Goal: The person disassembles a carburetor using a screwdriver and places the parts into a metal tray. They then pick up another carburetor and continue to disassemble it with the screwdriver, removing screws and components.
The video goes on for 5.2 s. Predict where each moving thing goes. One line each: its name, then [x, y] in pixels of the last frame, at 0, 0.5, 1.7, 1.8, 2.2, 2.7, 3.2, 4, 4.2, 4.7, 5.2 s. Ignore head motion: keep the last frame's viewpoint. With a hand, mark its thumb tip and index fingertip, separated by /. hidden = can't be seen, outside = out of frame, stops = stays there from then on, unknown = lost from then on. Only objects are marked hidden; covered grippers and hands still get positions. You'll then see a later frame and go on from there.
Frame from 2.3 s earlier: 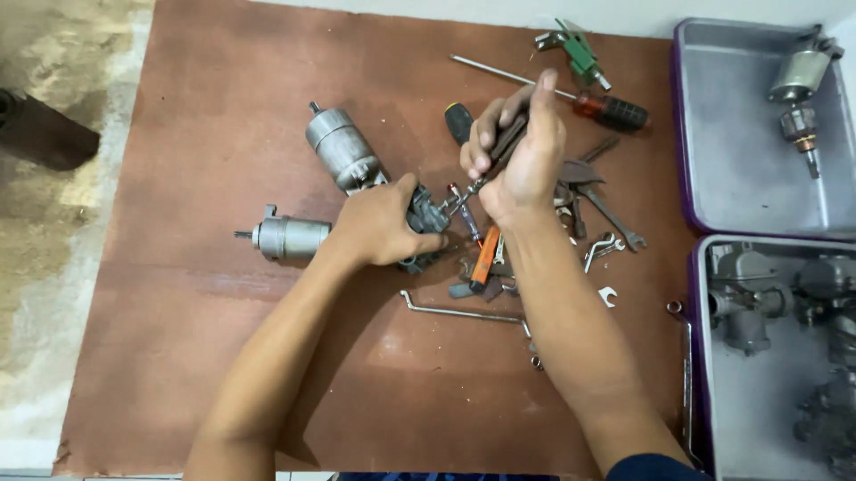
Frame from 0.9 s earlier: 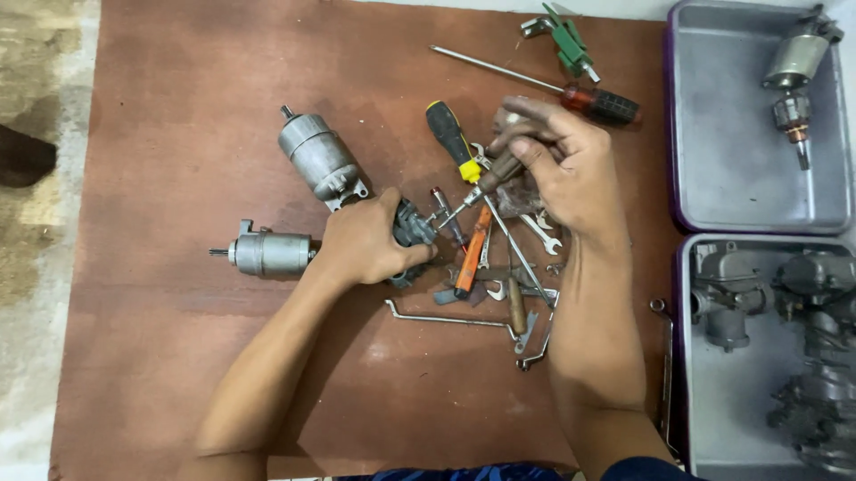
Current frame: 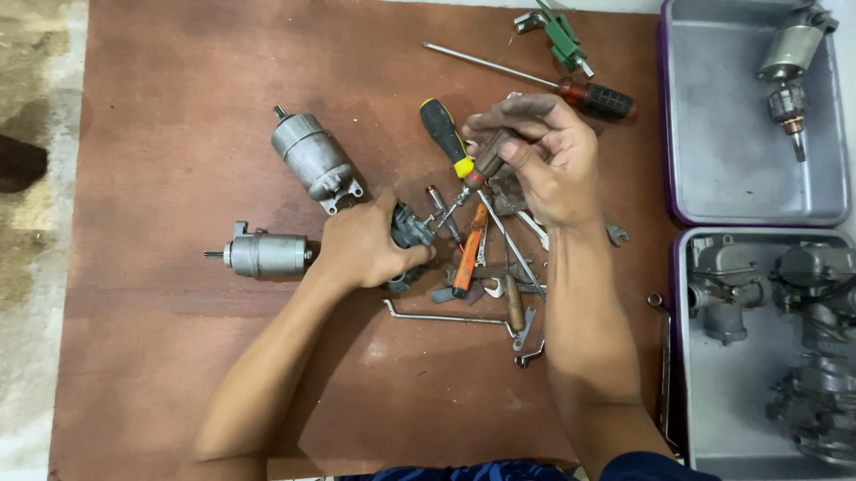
brown-handled screwdriver: [479, 174] [476, 168] [461, 154] [461, 154] [459, 154] [461, 154] [461, 153] [451, 147] [451, 148] [448, 144] [449, 141]
small screw: [435, 227] [433, 225] [432, 218] [432, 219] [433, 217] [432, 215] [432, 211] [427, 206] stops
left hand: [424, 254]/[390, 225] [424, 249]/[393, 222] [427, 243]/[389, 222] [425, 243]/[388, 222] [424, 242]/[389, 221] [426, 242]/[387, 220] [426, 235]/[384, 216] [425, 229]/[380, 212] stops
right hand: [497, 140]/[507, 103] [507, 116]/[493, 112] [481, 121]/[488, 97] [469, 124]/[487, 101] [478, 122]/[484, 95] [471, 126]/[489, 99] [480, 124]/[483, 90] [448, 128]/[470, 79] [445, 126]/[466, 83] [448, 120]/[464, 78] [462, 114]/[468, 68]

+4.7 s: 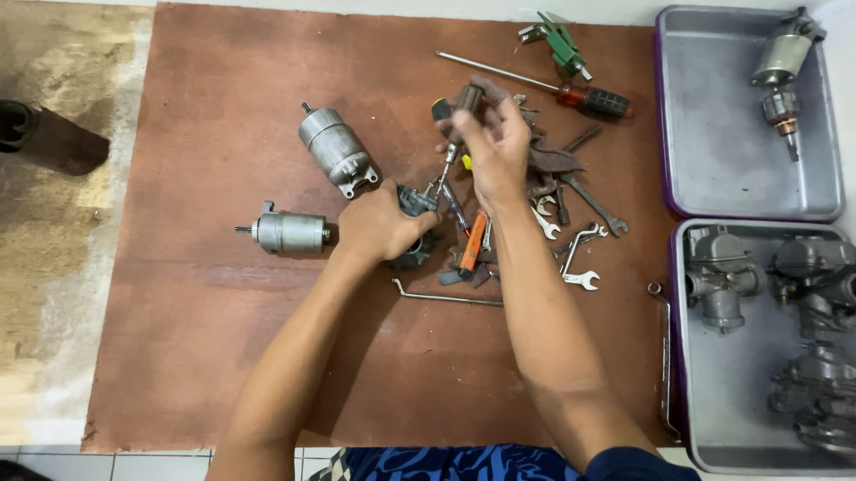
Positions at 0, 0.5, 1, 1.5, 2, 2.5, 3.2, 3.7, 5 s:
brown-handled screwdriver: [456, 139] [458, 137] [455, 137] [462, 138] [457, 136] [460, 135] [459, 135] [462, 136] [496, 125]
right hand: [456, 116]/[472, 80] [470, 113]/[475, 71] [460, 115]/[474, 69] [460, 113]/[477, 80] [456, 114]/[475, 76] [472, 108]/[476, 78] [457, 114]/[474, 79] [466, 109]/[474, 76] [496, 99]/[492, 72]

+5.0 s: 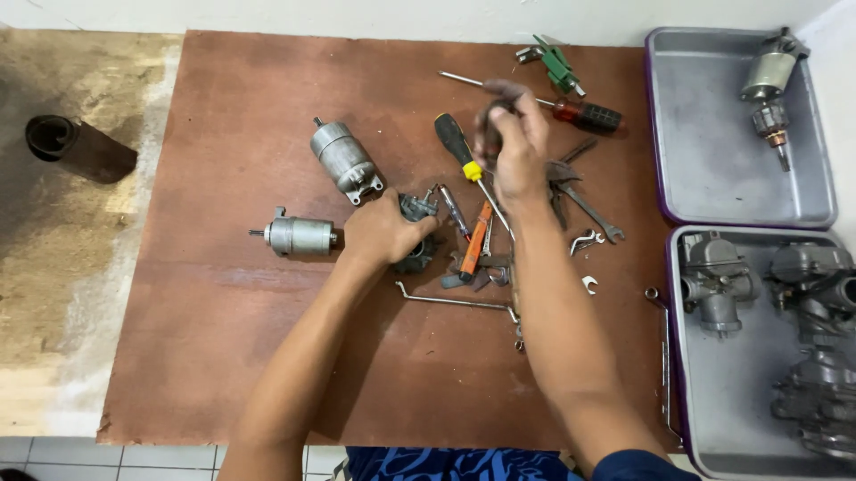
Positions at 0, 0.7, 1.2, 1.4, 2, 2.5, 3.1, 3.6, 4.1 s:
brown-handled screwdriver: [491, 136] [459, 186] [460, 187] [459, 187] [462, 185] [451, 264] [435, 294] [449, 240] [455, 146]
small screw: [436, 203] [435, 204] [433, 202] [436, 203] [436, 201] hidden hidden [438, 307] [438, 307]
right hand: [490, 112]/[486, 87] [441, 206]/[435, 199] [437, 203]/[444, 205] [443, 203]/[438, 201] [440, 199]/[441, 198] [448, 296]/[451, 285] [439, 314]/[451, 302] [442, 261]/[436, 237] [489, 88]/[470, 102]

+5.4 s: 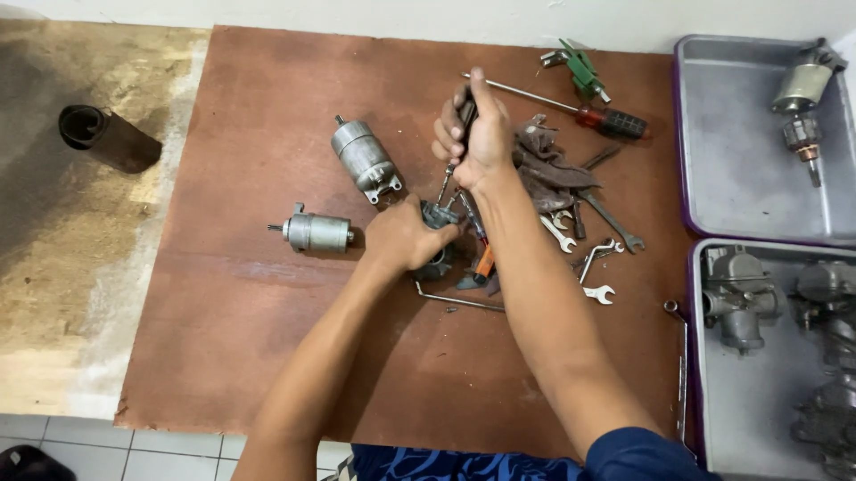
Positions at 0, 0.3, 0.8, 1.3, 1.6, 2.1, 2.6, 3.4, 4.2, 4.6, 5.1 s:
brown-handled screwdriver: [459, 144] [460, 148] [456, 148] [448, 145] [453, 146] [450, 148] [452, 145] [501, 205] [503, 240] stops
grey metal carburetor: [435, 237] [433, 236] [436, 236] [433, 237] [432, 236] [432, 236] [433, 237] [414, 251] [411, 254] stops
left hand: [453, 231]/[414, 221] [454, 230]/[416, 223] [452, 229]/[416, 216] [449, 230]/[424, 214] [451, 228]/[424, 207] [450, 229]/[424, 211] [450, 229]/[426, 210] [435, 263]/[433, 235] [423, 277]/[428, 252] [423, 275]/[432, 252] [422, 279]/[432, 265]
right hand: [483, 71]/[460, 105] [499, 80]/[465, 100] [469, 89]/[451, 100] [459, 79]/[446, 108] [466, 88]/[454, 106] [465, 88]/[451, 100] [466, 85]/[454, 104] [501, 215]/[504, 196] [509, 241]/[502, 252] [495, 228]/[503, 249] [497, 239]/[494, 246]

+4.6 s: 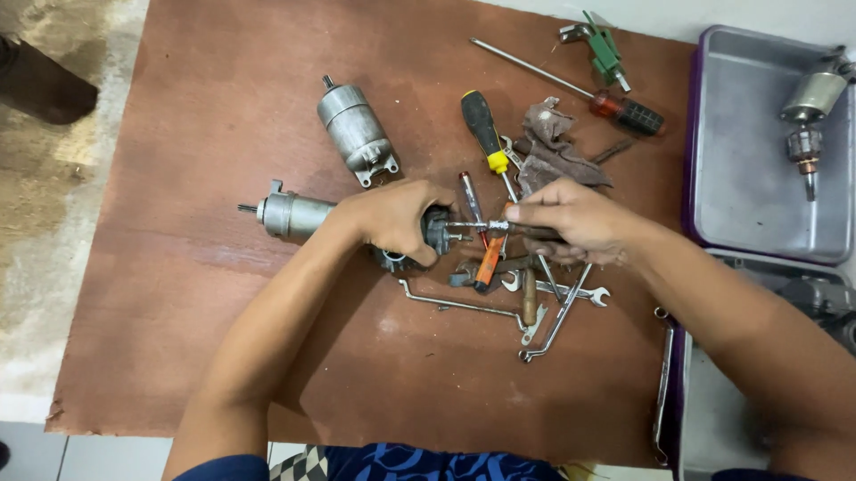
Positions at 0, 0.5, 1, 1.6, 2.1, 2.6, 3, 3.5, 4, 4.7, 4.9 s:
brown-handled screwdriver: [518, 228] [513, 226] [515, 226] [523, 187] [474, 121] [466, 117] stops
grey metal carburetor: [416, 237] [418, 241] [417, 241] [418, 232] [424, 222] stops
left hand: [431, 259]/[440, 233] [429, 263]/[440, 247] [432, 262]/[442, 248] [443, 243]/[433, 228] [449, 215]/[434, 197] [447, 212]/[433, 195] [457, 211]/[431, 200] [459, 209]/[433, 199] [446, 208]/[435, 188] [460, 207]/[433, 194] [474, 193]/[437, 192]
right hand: [511, 212]/[517, 236] [513, 225]/[507, 231] [511, 232]/[499, 217] [522, 202]/[518, 156] [486, 110]/[496, 67] [484, 92]/[485, 62] [485, 87]/[498, 60] [477, 81]/[494, 60] [480, 80]/[486, 50] stops

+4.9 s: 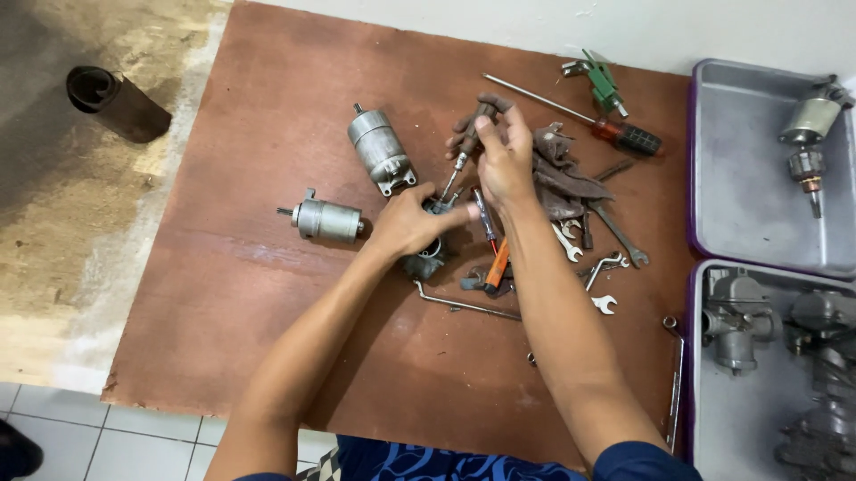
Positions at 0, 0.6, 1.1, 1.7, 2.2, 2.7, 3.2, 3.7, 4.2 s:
right hand: [483, 116]/[488, 93] [477, 115]/[490, 92] [470, 116]/[483, 90] [463, 121]/[478, 91] [472, 113]/[490, 92] [473, 113]/[486, 93] [481, 113]/[484, 90] [487, 120]/[493, 98] [496, 117]/[493, 99]

